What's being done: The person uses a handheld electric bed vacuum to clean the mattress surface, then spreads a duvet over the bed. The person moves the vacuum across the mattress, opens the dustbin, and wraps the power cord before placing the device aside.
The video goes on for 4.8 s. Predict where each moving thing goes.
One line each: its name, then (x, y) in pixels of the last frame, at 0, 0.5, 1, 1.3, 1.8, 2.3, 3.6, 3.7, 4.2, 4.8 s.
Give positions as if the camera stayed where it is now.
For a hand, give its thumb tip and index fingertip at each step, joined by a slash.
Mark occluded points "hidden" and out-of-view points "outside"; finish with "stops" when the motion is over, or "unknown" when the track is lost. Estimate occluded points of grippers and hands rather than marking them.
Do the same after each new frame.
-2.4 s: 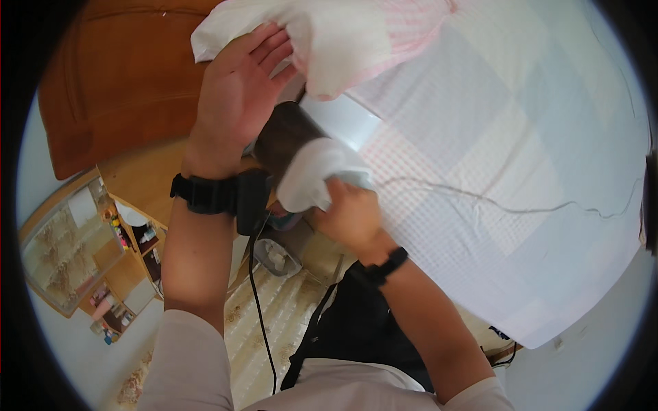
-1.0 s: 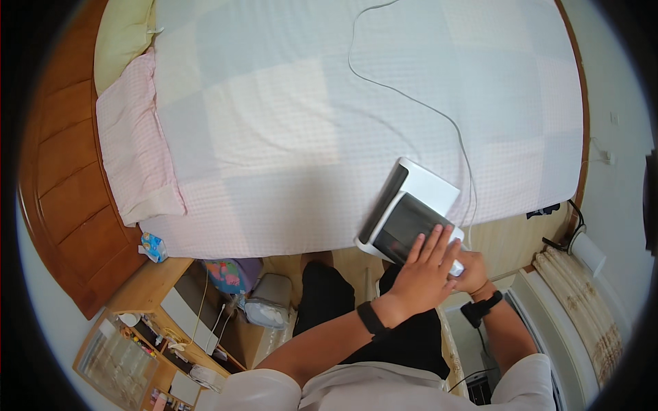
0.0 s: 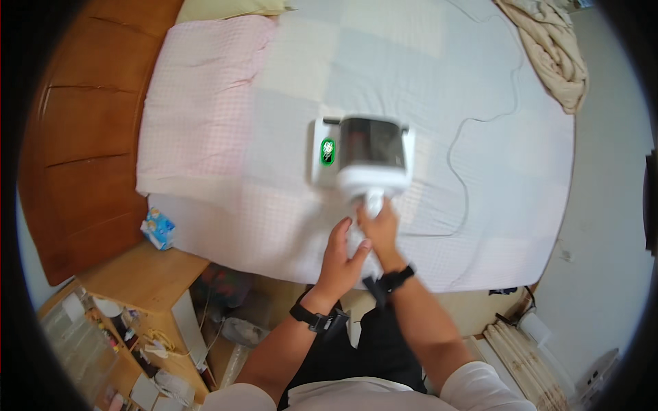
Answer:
white handheld bed vacuum: (368, 159) (356, 231) (473, 208) (531, 219) (486, 236) (415, 257) (560, 250) (558, 251) (511, 265) (507, 267)
white power cord: (452, 164) (455, 201) (556, 261) (547, 265) (514, 279) (457, 138) stops
left hand: (367, 246)/(350, 222) (344, 280)/(339, 271) (452, 239)/(452, 230) (516, 235)/(515, 228) (465, 260)/(465, 251) (372, 279)/(369, 271) (546, 259)/(545, 254) (543, 261)/(542, 257) (494, 280)/(490, 278) (496, 287)/(492, 288)
right hand: (357, 205)/(368, 202) (433, 206)/(446, 203) (527, 299)/(528, 291) (537, 303)/(533, 295) (487, 315)/(481, 307) (387, 286)/(389, 267) (559, 255)/(565, 244) (554, 257)/(561, 246) (506, 278)/(514, 258) (510, 284)/(515, 262)

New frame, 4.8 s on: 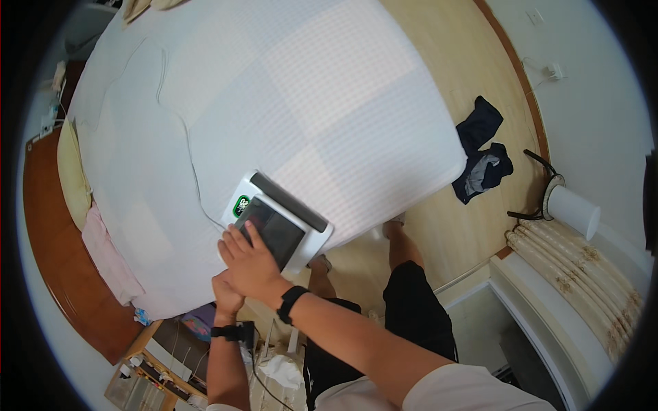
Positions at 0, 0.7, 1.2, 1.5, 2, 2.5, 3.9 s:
white handheld bed vacuum: (272, 228) (453, 91) (373, 189) (365, 202) (426, 141) (424, 159) (217, 115)
white power cord: (188, 144) (188, 144) (188, 144) (188, 144) (188, 144) (320, 159) (264, 331)
left hand: (245, 273)/(245, 275) (420, 128)/(411, 122) (337, 239)/(328, 241) (341, 253)/(334, 253) (457, 199)/(442, 181) (383, 210)/(383, 187) (287, 327)/(292, 333)
right hand: (225, 272)/(222, 239) (427, 99)/(428, 69) (328, 231)/(329, 191) (333, 247)/(329, 210) (461, 191)/(473, 170) (443, 221)/(446, 215) (247, 139)/(257, 134)

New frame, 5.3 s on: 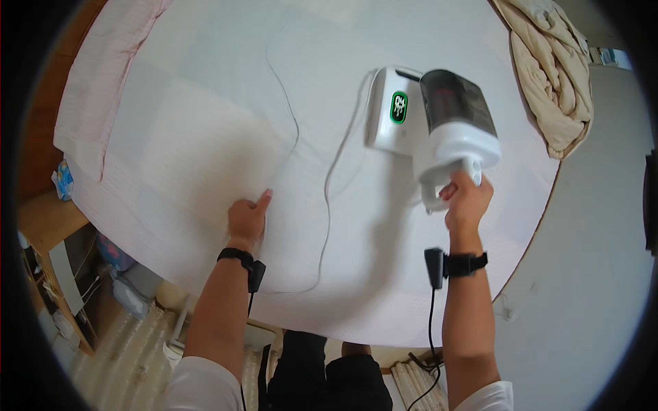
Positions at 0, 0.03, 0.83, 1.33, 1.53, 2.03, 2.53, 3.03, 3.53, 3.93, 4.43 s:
white handheld bed vacuum: (442, 123) (442, 113) (411, 274) (404, 297) (399, 262) (378, 78) (407, 245) (409, 344) (425, 301) (484, 224) (400, 316)
white power cord: (267, 206) (265, 201) (322, 205) (483, 366) (502, 363) (448, 382) (318, 372) (350, 239) (310, 193) (288, 212) (296, 224)
left hand: (271, 195)/(257, 219) (269, 192)/(257, 219) (330, 233)/(306, 229) (478, 392)/(484, 379) (488, 390)/(496, 373) outside/(446, 396) (347, 392)/(353, 370) (387, 269)/(385, 258) (316, 223)/(312, 222) (300, 237)/(293, 236) (367, 256)/(368, 247)
right hand: (456, 176)/(452, 181) (457, 158)/(454, 163) (416, 325)/(417, 326) (409, 343)/(412, 342) (405, 315)/(407, 316) (372, 118)/(375, 119) (409, 294)/(412, 288) (409, 376)/(411, 376) (411, 343)/(411, 343) (468, 260)/(465, 261) (400, 355)/(402, 352)

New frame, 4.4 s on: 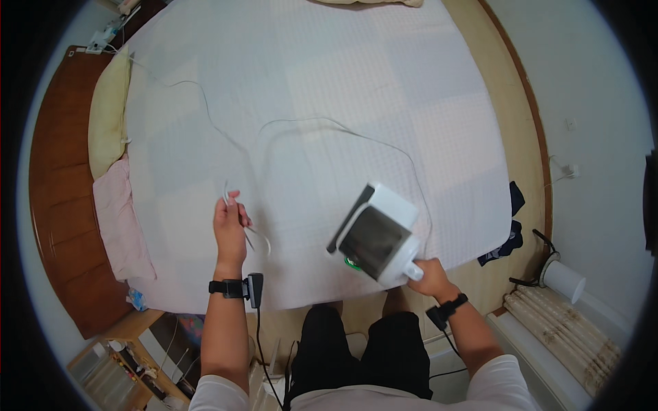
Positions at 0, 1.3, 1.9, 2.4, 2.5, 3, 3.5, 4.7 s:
white handheld bed vacuum: (375, 238) (181, 173) (270, 228) (178, 189) (161, 175) (130, 140) (195, 222) (130, 153)
white power cord: (236, 216) (328, 217) (367, 207) (316, 105) stops
left hand: (231, 197)/(241, 194) (209, 277)/(203, 255) (296, 235)/(285, 214) (188, 258)/(164, 248) (188, 258)/(164, 246) unknown
right hand: (408, 278)/(410, 273) (194, 188)/(202, 181) (305, 254)/(305, 248) (192, 209)/(197, 203) (171, 191)/(177, 190) (133, 140)/(138, 142) (203, 251)/(204, 248) (138, 162)/(142, 163)

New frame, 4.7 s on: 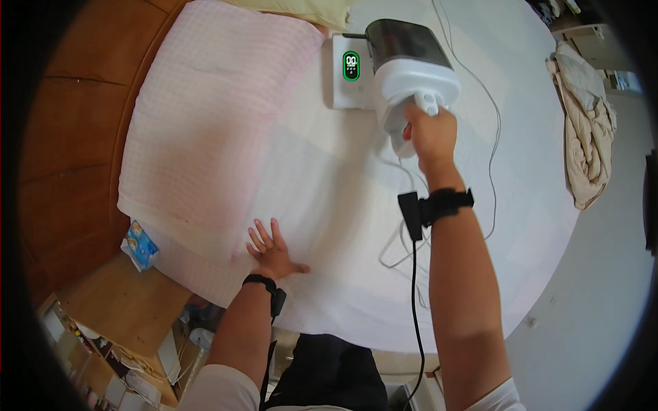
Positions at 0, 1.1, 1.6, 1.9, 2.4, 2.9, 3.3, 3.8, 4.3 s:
white handheld bed vacuum: (401, 72) (378, 317) (234, 292) (302, 324) (418, 343) (408, 343) (400, 368) outside outside
left hand: (309, 272)/(268, 220) (291, 317)/(249, 293) (307, 365)/(303, 356) (329, 374)/(327, 368) (366, 404)/(359, 389) (356, 403)/(349, 391) (317, 410)/(309, 402) outside unknown
right hand: (411, 111)/(410, 117) (414, 355)/(412, 350) (263, 318)/(270, 305) (332, 344)/(336, 333) (440, 365)/(442, 361) (427, 368)/(430, 362) (407, 377)/(409, 368) outside outside

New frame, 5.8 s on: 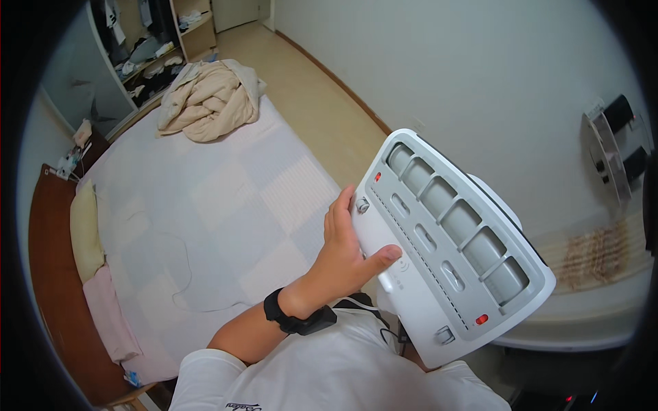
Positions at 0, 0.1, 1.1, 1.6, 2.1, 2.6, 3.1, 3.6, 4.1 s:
white handheld bed vacuum: (447, 247) (450, 233) (436, 235) (435, 226) (410, 258) (395, 257) (322, 349) (251, 257) (236, 241)
left hand: (398, 253)/(347, 189) (402, 240)/(353, 179) (371, 256)/(327, 192) (377, 274)/(316, 203) (351, 372)/(322, 339) unknown
right hand: (489, 216)/(471, 196) (492, 205)/(473, 187) (453, 240)/(431, 223) (464, 170)/(439, 160) (428, 203)/(398, 198) (406, 202)/(376, 203) (391, 368)/(365, 384) (281, 257)/(291, 260) (255, 251)/(257, 249)

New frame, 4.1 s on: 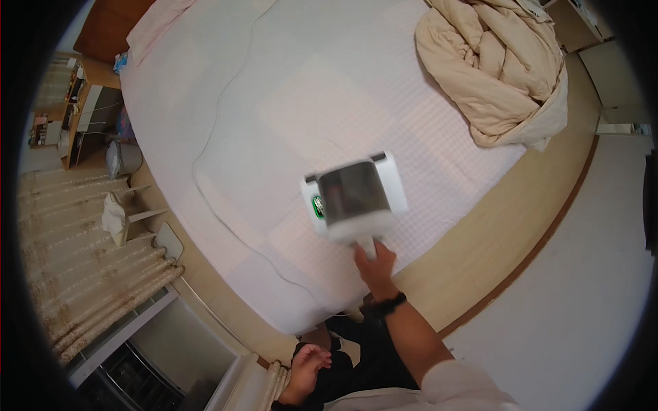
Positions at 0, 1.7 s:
white handheld bed vacuum: (354, 199) (387, 84)
left hand: (321, 355)/(319, 353) (402, 125)/(399, 123)
right hand: (356, 248)/(360, 246) (403, 115)/(400, 123)

